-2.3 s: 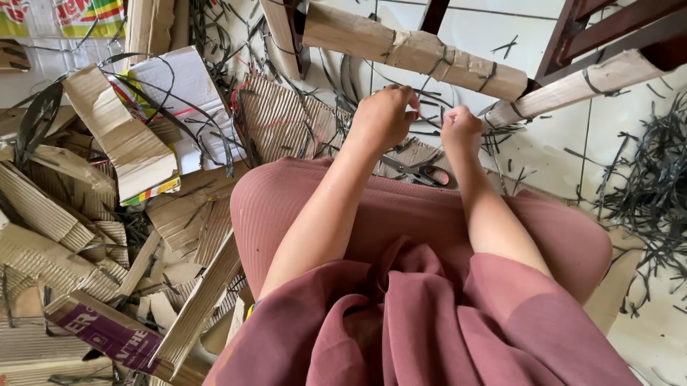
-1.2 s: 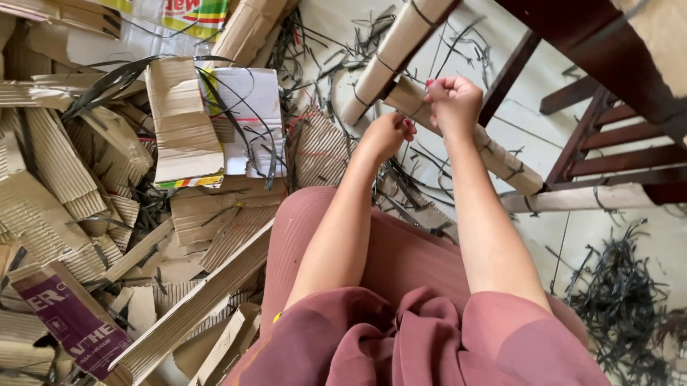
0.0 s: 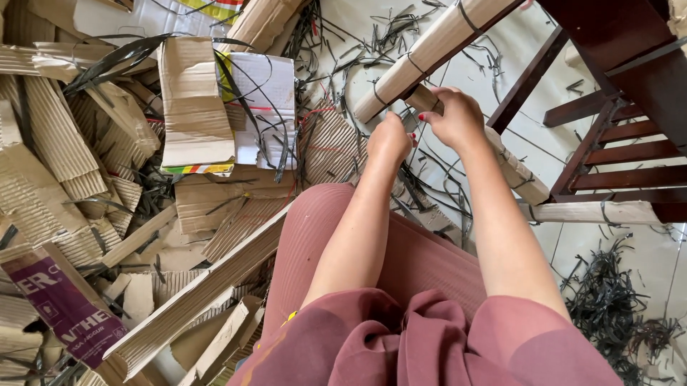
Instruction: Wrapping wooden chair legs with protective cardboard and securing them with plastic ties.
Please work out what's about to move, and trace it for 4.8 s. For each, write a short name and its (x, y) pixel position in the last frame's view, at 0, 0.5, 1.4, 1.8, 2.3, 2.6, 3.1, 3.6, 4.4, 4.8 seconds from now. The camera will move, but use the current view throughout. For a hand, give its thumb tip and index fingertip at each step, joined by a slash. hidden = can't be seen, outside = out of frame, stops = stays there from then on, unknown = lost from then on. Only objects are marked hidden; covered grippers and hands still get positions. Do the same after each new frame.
black plastic tie strip: (414, 120) (419, 118) (429, 112) (443, 109) (434, 108) stops
left hand: (411, 137)/(393, 125) (415, 135)/(414, 124) (410, 129)/(417, 132) (436, 110)/(441, 109) (433, 113)/(424, 106) (430, 115)/(423, 103) (434, 119)/(424, 103) (429, 113)/(417, 99) (430, 115)/(427, 117) (417, 136)/(423, 142)
right hand: (422, 114)/(431, 93) (427, 113)/(431, 92) (449, 103)/(449, 103) (449, 104)/(446, 108) (441, 103)/(435, 112) (447, 107)/(447, 108) (447, 99)/(443, 102) (441, 103)/(435, 103) (449, 99)/(440, 98) (454, 92)/(439, 90)

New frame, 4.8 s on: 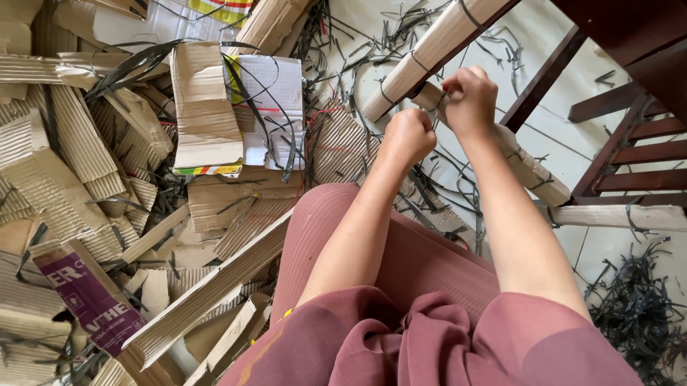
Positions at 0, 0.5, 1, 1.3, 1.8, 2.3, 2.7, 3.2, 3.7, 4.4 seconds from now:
black plastic tie strip: (439, 105) (437, 104) (444, 95) (454, 101) (451, 91) (443, 90) (442, 95) (438, 96) (439, 94) (443, 93)
left hand: (420, 136)/(427, 142) (427, 120)/(432, 107) (437, 101)/(442, 96) (441, 97)/(445, 90) (439, 95)/(445, 95) (436, 92)/(438, 83) (440, 108)/(436, 83) (438, 106)/(426, 90) (439, 104)/(429, 93) (447, 102)/(438, 92)
right hand: (459, 89)/(443, 88) (446, 88)/(438, 81) (450, 91)/(443, 85) (470, 105)/(460, 106) (462, 92)/(475, 59) (458, 92)/(445, 98) (458, 98)/(446, 98) (447, 96)/(442, 94) (443, 98)/(436, 97) (447, 100)/(445, 95)

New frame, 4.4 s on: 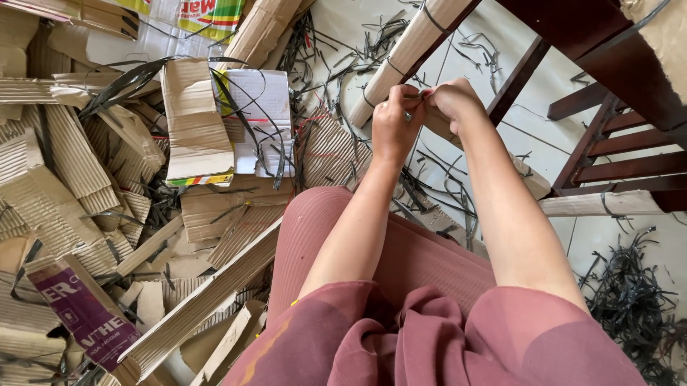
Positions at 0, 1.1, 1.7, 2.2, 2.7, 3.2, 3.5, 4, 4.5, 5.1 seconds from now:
left hand: (424, 103)/(415, 94) (406, 108)/(401, 98) (418, 101)/(419, 95) (414, 104)/(415, 98) (413, 101)/(413, 98) (410, 100)/(409, 100) (412, 98)/(412, 96) (413, 104)/(414, 100) stops
right hand: (425, 102)/(423, 97) (429, 93)/(427, 89) (425, 103)/(435, 93) (417, 102)/(423, 93) (428, 102)/(436, 103) (418, 95)/(420, 98) (422, 95)/(420, 97) (431, 93)/(426, 92) (428, 93)/(422, 97) (427, 92)/(418, 100)

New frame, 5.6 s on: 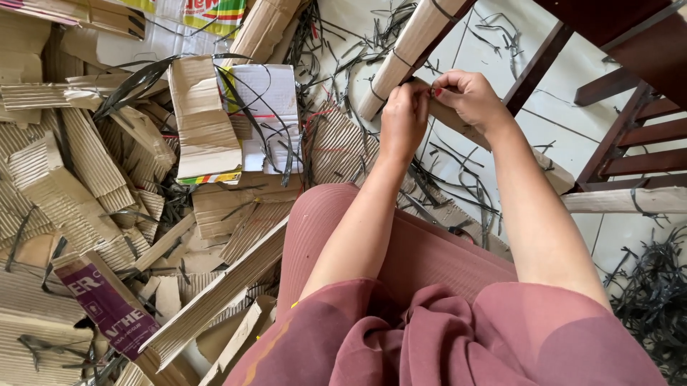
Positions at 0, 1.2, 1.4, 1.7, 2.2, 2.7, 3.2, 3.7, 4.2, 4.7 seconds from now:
black-handled scissors: (449, 226) (449, 226) (449, 226) (449, 226) (449, 226) (449, 226) (429, 211) (443, 192) (450, 195) (446, 169)
black plastic tie strip: (430, 90) (431, 96) (432, 97) (430, 111) (427, 109) (427, 103) (428, 108) (429, 105) (429, 103) (426, 97)
left hand: (424, 94)/(424, 90) (425, 111)/(426, 114) (428, 119)/(426, 118) (429, 124)/(427, 122) (430, 117)/(429, 123) (432, 118)/(432, 121) (434, 117)/(432, 130) (432, 115)/(428, 130) (426, 112)/(424, 128) (414, 105)/(420, 114)
right hand: (433, 92)/(428, 93) (444, 77)/(443, 82) (444, 74)/(447, 78) (439, 118)/(441, 125) (429, 128)/(425, 127) (474, 198)/(463, 197) (417, 218)/(428, 212) (451, 199)/(446, 206) (453, 215)/(452, 222) (467, 192)/(450, 192)

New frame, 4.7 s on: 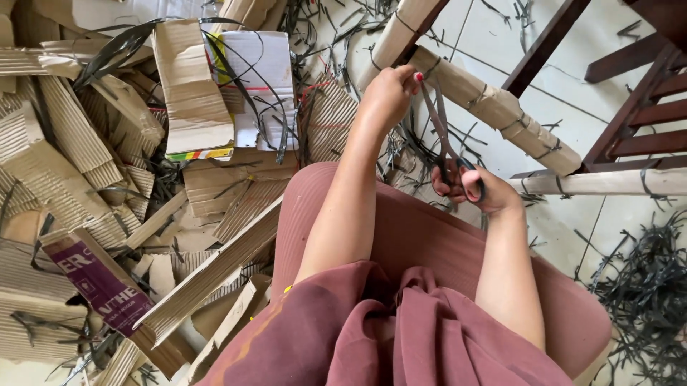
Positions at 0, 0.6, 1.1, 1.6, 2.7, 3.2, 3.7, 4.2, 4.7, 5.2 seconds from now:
dark wooden chair with cardboard wrapping: (585, 66) (585, 66) (585, 66) (585, 66) (623, 36) outside outside outside outside outside
black-handled scissors: (447, 148) (445, 133) (449, 130) (477, 193) (467, 211) stops
left hand: (415, 78)/(421, 89) (421, 84)/(421, 104) (417, 91)/(411, 109) (427, 139)/(426, 140) (426, 73)/(397, 5) (400, 35)/outside (578, 159)/(584, 96) (488, 115)/(480, 79) (481, 124)/(474, 92) (472, 137)/(465, 109)
right hand: (467, 173)/(449, 173) (471, 151)/(441, 171) (481, 150)/(440, 169) (468, 208)/(478, 215) (573, 171)/(604, 166) (550, 155)/(555, 156) (533, 151)/(521, 165) (523, 134)/(524, 114) outside outside

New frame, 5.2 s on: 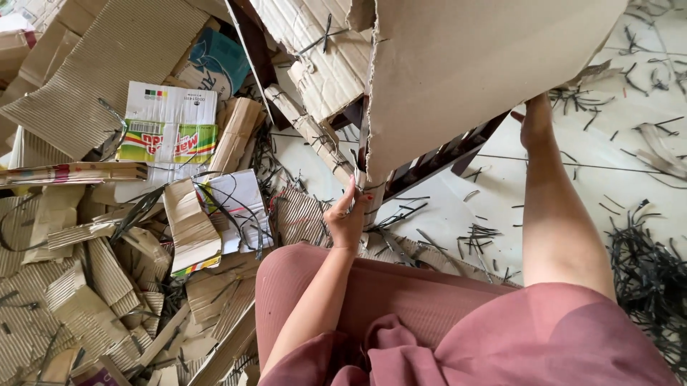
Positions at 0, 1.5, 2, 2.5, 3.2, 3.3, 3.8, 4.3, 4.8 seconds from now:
dark wooden chair with cardboard wrapping: (403, 70) (464, 148) (447, 163) (449, 164) (439, 167) (429, 167) stops
black plastic tie strip: hidden hidden hidden hidden hidden (356, 225) (353, 230) (383, 228) (460, 233)
left hand: (372, 196)/(353, 179) (356, 160)/(345, 148) (350, 154)/(342, 150) (331, 144)/(330, 141) (331, 151)/(326, 149) (333, 162)/(324, 154) (329, 179)/(326, 167) (375, 215)/(377, 201) (455, 249)/(458, 244)
right hand: (555, 73)/(554, 67) (567, 148)/(567, 147) unknown

